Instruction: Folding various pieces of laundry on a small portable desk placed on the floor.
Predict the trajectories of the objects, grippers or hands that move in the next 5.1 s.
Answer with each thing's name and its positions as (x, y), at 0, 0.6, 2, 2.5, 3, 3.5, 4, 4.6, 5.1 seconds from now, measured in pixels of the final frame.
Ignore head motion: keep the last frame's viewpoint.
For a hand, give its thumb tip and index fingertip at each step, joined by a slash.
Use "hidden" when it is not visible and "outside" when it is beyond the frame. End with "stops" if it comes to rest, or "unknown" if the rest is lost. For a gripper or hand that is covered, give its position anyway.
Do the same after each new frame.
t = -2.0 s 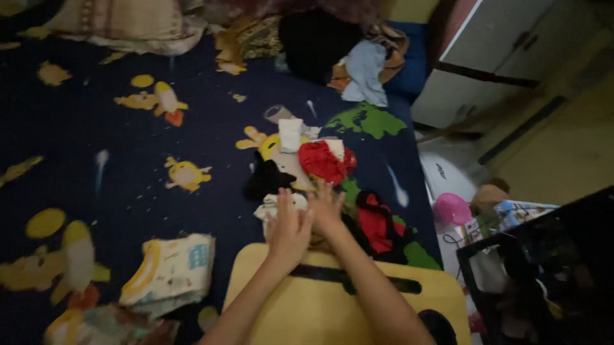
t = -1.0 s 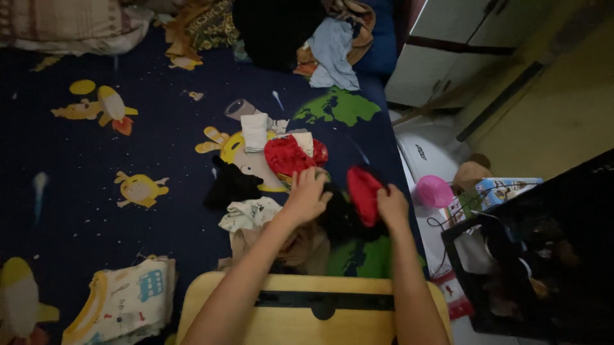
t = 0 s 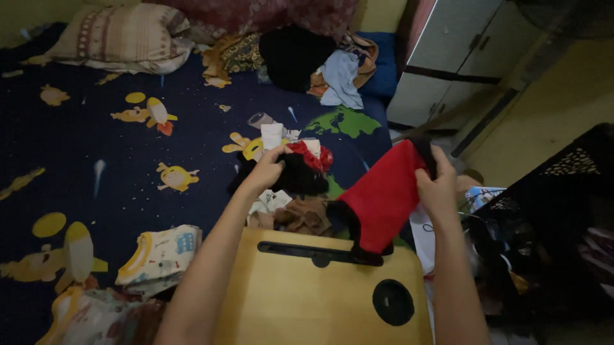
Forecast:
red and black bear-print sweatshirt: (384, 198) (406, 203) (329, 256) (321, 291) (356, 307) (346, 309) (316, 297) (328, 301) (323, 296)
small black shirt: (298, 177) (289, 186) (295, 192) stops
left hand: (288, 162)/(294, 159) (286, 149)/(293, 140) (281, 256)/(281, 243) (317, 334)/(320, 325) (338, 274)/(348, 267) (274, 265)/(270, 255) outside/(273, 317) outside (244, 300)/(264, 274)
right hand: (421, 169)/(425, 145) (439, 173)/(434, 147) (388, 298)/(383, 279) (332, 261)/(357, 262) (362, 284)/(394, 251) (402, 262)/(409, 255) (341, 276)/(340, 257) outside/(393, 339) (402, 308)/(400, 303)

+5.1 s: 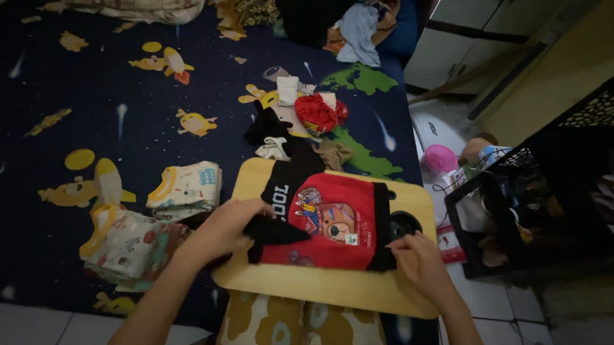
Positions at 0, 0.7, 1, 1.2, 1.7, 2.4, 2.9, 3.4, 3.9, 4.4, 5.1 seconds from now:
left hand: (250, 237)/(269, 214) (266, 251)/(257, 247) (262, 257)/(251, 254) (266, 258)/(262, 252) (291, 261)/(290, 230) (287, 254)/(288, 228) (274, 224)/(265, 200) (267, 238)/(270, 230) (288, 234)/(290, 217) (280, 157)/(268, 157) (276, 185)/(268, 179)
right hand: (398, 253)/(396, 248) (383, 263)/(392, 261) (382, 260)/(395, 262) (340, 228)/(350, 221) (227, 220)/(229, 210) (235, 157)/(239, 160) (359, 185)/(354, 174) (400, 233)/(392, 229) (354, 239)/(359, 214) (375, 182)/(371, 176) (386, 206)/(384, 198)

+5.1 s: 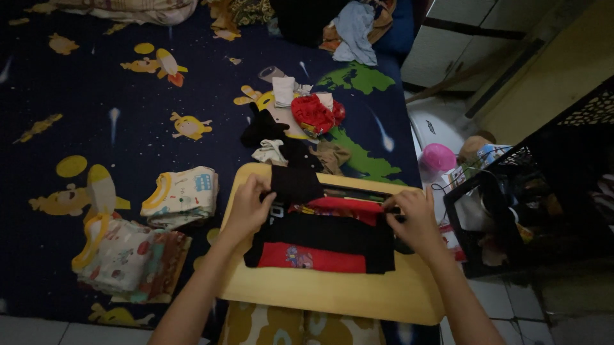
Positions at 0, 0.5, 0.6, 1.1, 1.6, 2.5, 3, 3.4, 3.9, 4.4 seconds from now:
red and black bear-print sweatshirt: (322, 230) (318, 237) (316, 237) (313, 240) (314, 238) (327, 237) (322, 238) (321, 237) (345, 234) (314, 237)
left hand: (274, 194)/(266, 188) (272, 228)/(266, 217) (270, 226)/(267, 219) (265, 224)/(265, 221) (269, 235)/(274, 211) (300, 233)/(307, 207) (338, 257)/(333, 222) (338, 256)/(334, 222) (356, 282)/(352, 243) (297, 267)/(282, 232)
right hand: (388, 215)/(387, 207) (365, 196)/(367, 195) (340, 175)/(344, 173) (293, 149)/(295, 149) (317, 248)/(320, 216) (373, 238)/(397, 214) (371, 243)/(397, 229) (365, 240)/(385, 234) (380, 225)/(398, 212) (309, 238)/(324, 214)

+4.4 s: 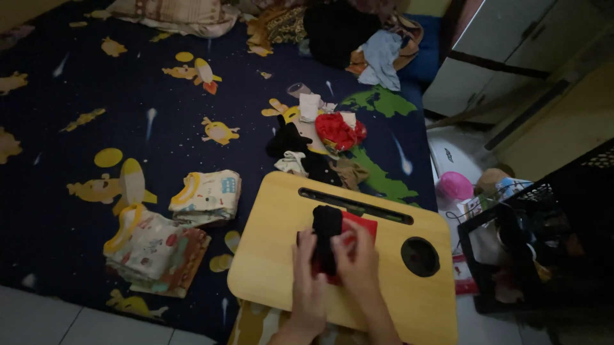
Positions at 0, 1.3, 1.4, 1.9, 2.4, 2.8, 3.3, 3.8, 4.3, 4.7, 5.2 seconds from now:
red and black bear-print sweatshirt: (336, 244) (322, 223) (316, 223) (273, 216) (210, 187) (206, 200) (200, 199) (200, 196) (209, 186) stops
small black shirt: (320, 170) (320, 170) (320, 170) (320, 170) (320, 170) (320, 170) (320, 170) (320, 170) (320, 170) (320, 170) (340, 153)
left hand: (319, 270)/(308, 235) (321, 241)/(329, 235) (302, 233)/(317, 228) (260, 220)/(254, 211) (222, 196)/(213, 196) (208, 208)/(201, 213) (235, 204)/(199, 202) (238, 202)/(214, 190) (300, 160)/(290, 143) (327, 186)/(330, 172) (330, 153)/(327, 148)
right hand: (330, 245)/(345, 224) (336, 247)/(340, 229) (328, 253)/(328, 243) (297, 201)/(299, 184) (224, 162)/(223, 155) (220, 180)/(224, 173) (223, 180)/(229, 174) (223, 172)/(235, 162) (301, 156)/(312, 142) (337, 174)/(344, 162) (347, 178)/(349, 169)

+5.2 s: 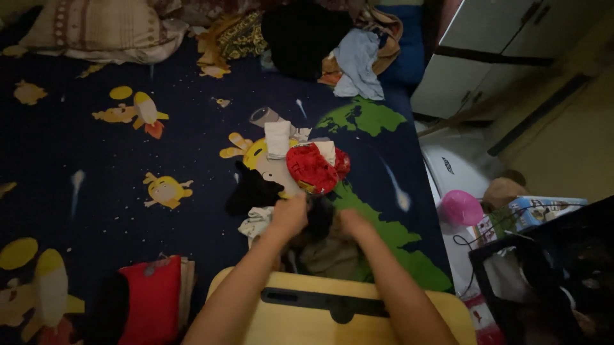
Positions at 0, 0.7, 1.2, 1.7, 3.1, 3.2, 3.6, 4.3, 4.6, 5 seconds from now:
small black shirt: (315, 220) (340, 233) outside outside outside outside outside outside outside outside
left hand: (306, 207)/(302, 201) (315, 179)/(319, 165) (336, 239)/(314, 220) (304, 248)/(301, 250) (263, 338)/(238, 299) outside/(209, 340) outside outside/(265, 324) outside outside
right hand: (331, 235)/(333, 220) (369, 191)/(365, 177) (369, 237)/(371, 216) (413, 238)/(400, 229) (404, 342)/(399, 325) outside outside outside/(365, 329) outside outside

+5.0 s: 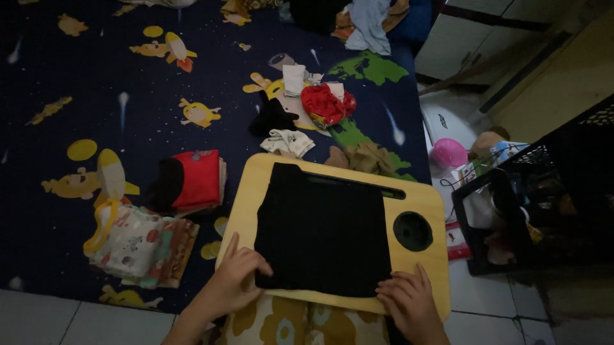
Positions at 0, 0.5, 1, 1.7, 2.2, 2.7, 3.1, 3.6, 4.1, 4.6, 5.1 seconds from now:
small black shirt: (323, 233) (320, 222) (320, 220) (320, 225) (320, 230) (320, 235) (319, 238) (330, 243) (330, 243) hidden hidden
olive-brown garment: (367, 159) (367, 159) (367, 159) (367, 159) (367, 159) (367, 159) (367, 159) (367, 159) (367, 159) (355, 174) (375, 136)
left hand: (260, 285)/(268, 268) (258, 253)/(260, 238) (270, 244)/(267, 234) (281, 181)/(281, 166) (268, 196)/(273, 190) (298, 240)/(307, 219) (307, 238)/(302, 207) (327, 198)/(318, 165) (339, 150)/(347, 130) (337, 182)/(350, 160) (357, 126)/(358, 118)
right hand: (382, 295)/(382, 291) (381, 258)/(379, 255) (365, 255)/(373, 253) (368, 197)/(364, 186) (378, 207)/(377, 202) (338, 241)/(340, 218) (320, 242)/(331, 210) (363, 205)/(376, 178) (358, 157)/(377, 132) (364, 177)/(357, 160) (395, 135)/(394, 135)

